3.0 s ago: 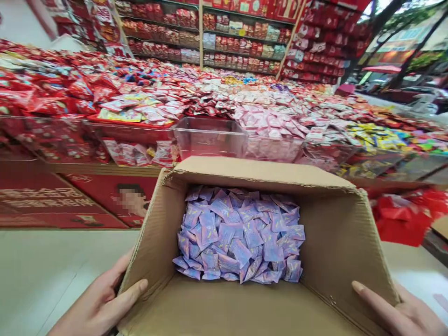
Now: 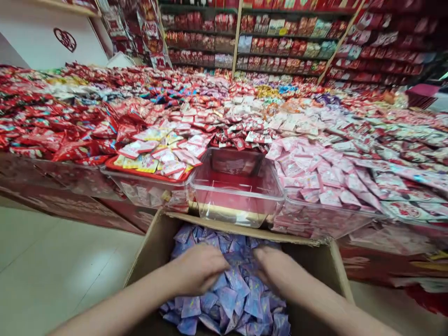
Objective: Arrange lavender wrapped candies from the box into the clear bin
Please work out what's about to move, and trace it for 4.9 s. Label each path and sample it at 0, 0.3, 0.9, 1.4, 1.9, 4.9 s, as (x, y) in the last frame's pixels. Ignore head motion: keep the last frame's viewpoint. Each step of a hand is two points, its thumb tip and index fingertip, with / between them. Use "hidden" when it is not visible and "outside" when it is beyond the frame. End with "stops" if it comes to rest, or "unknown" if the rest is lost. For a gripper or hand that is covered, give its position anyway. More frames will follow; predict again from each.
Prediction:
lavender wrapped candy: hidden hidden (254, 213) (248, 187) (246, 191) (219, 182)
left hand: (221, 276)/(232, 278) (230, 270)/(238, 266) (250, 224)/(248, 193) (243, 184)/(236, 162) (248, 185)/(237, 158) (216, 203)/(221, 209)

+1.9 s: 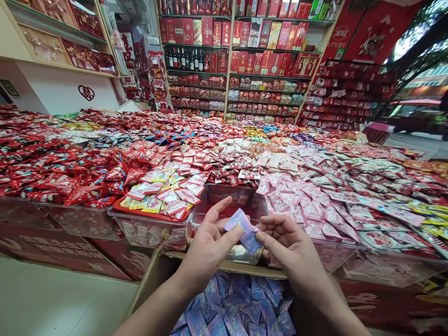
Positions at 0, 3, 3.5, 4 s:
lavender wrapped candy: (244, 231) (218, 215) stops
left hand: (244, 226)/(235, 200) (218, 240)/(222, 245) (212, 239)/(223, 239) (234, 286)/(234, 267)

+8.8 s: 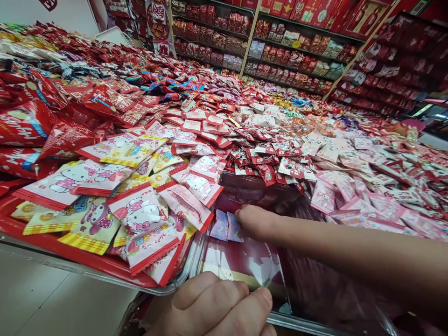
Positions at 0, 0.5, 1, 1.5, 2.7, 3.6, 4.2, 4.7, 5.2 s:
lavender wrapped candy: hidden hidden hidden outside hidden (251, 246) (249, 234) (254, 241) (254, 241)
right hand: (243, 238)/(241, 226) (239, 234)/(237, 225) outside outside unknown

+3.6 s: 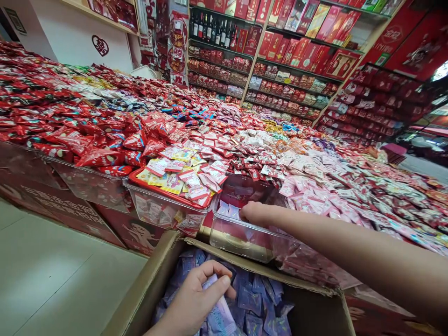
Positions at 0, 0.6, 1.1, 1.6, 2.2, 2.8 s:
lavender wrapped candy: (219, 306) (213, 299) (219, 286) (253, 292) (257, 299) (274, 205)
left hand: (232, 275)/(231, 279) (225, 267)/(226, 273) (212, 255)/(224, 252) (238, 275)/(247, 265) (255, 284)/(258, 272) (202, 280)/(214, 258)
right hand: (251, 221)/(247, 224) (249, 223)/(245, 214) (263, 245)/(264, 249) (273, 316)/(258, 296) (271, 301)/(269, 298) (286, 221)/(283, 220)

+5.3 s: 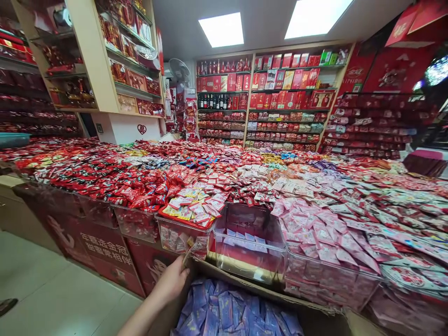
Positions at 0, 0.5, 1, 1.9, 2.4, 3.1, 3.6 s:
open cardboard box: (249, 306) outside outside outside stops
lavender wrapped candy: hidden hidden hidden (236, 313) (248, 287) (234, 271) (230, 276)
left hand: (188, 270)/(192, 259) (192, 267)/(194, 254) (202, 268)/(201, 254) (219, 286)/(226, 267) (244, 277)/(246, 282) (226, 266)/(228, 264) (225, 268)/(225, 252)

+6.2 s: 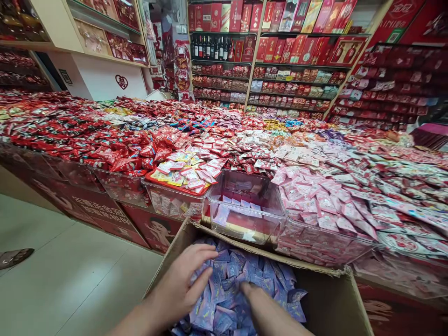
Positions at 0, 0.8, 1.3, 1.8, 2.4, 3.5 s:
lavender wrapped candy: hidden (246, 265) (243, 203) (234, 221) stops
left hand: (207, 270)/(219, 253) (249, 278)/(251, 259) (191, 229)/(196, 222) (192, 233)/(199, 229) (192, 235)/(199, 230) (255, 262)/(252, 268)

